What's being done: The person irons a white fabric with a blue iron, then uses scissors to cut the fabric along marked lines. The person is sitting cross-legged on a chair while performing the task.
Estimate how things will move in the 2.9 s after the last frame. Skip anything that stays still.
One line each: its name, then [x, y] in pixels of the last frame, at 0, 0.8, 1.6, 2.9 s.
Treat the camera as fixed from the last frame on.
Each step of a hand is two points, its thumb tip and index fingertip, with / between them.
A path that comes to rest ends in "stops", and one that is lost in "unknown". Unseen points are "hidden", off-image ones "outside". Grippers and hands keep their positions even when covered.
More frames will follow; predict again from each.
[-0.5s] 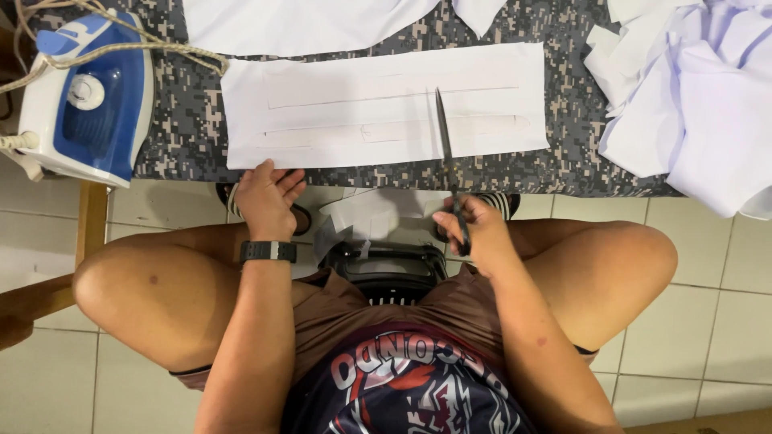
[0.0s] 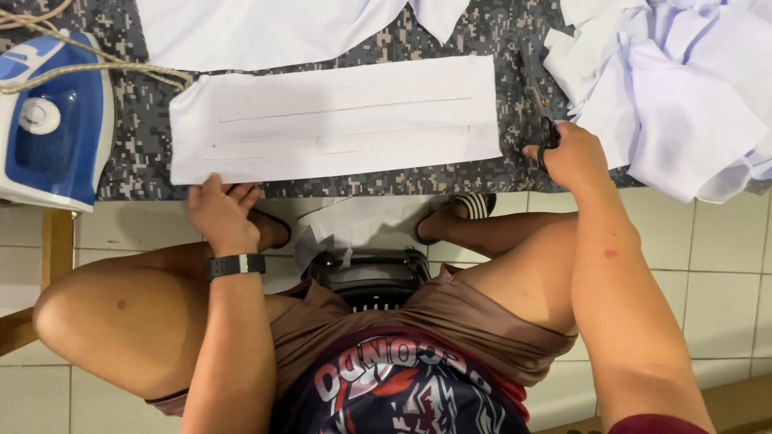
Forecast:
left hand: [217, 176]/[215, 179] [176, 169]/[159, 167] [191, 181]/[195, 177] [309, 174]/[287, 135]
right hand: [523, 149]/[550, 142] [529, 146]/[536, 125] [497, 157]/[495, 153] [433, 127]/[428, 92]

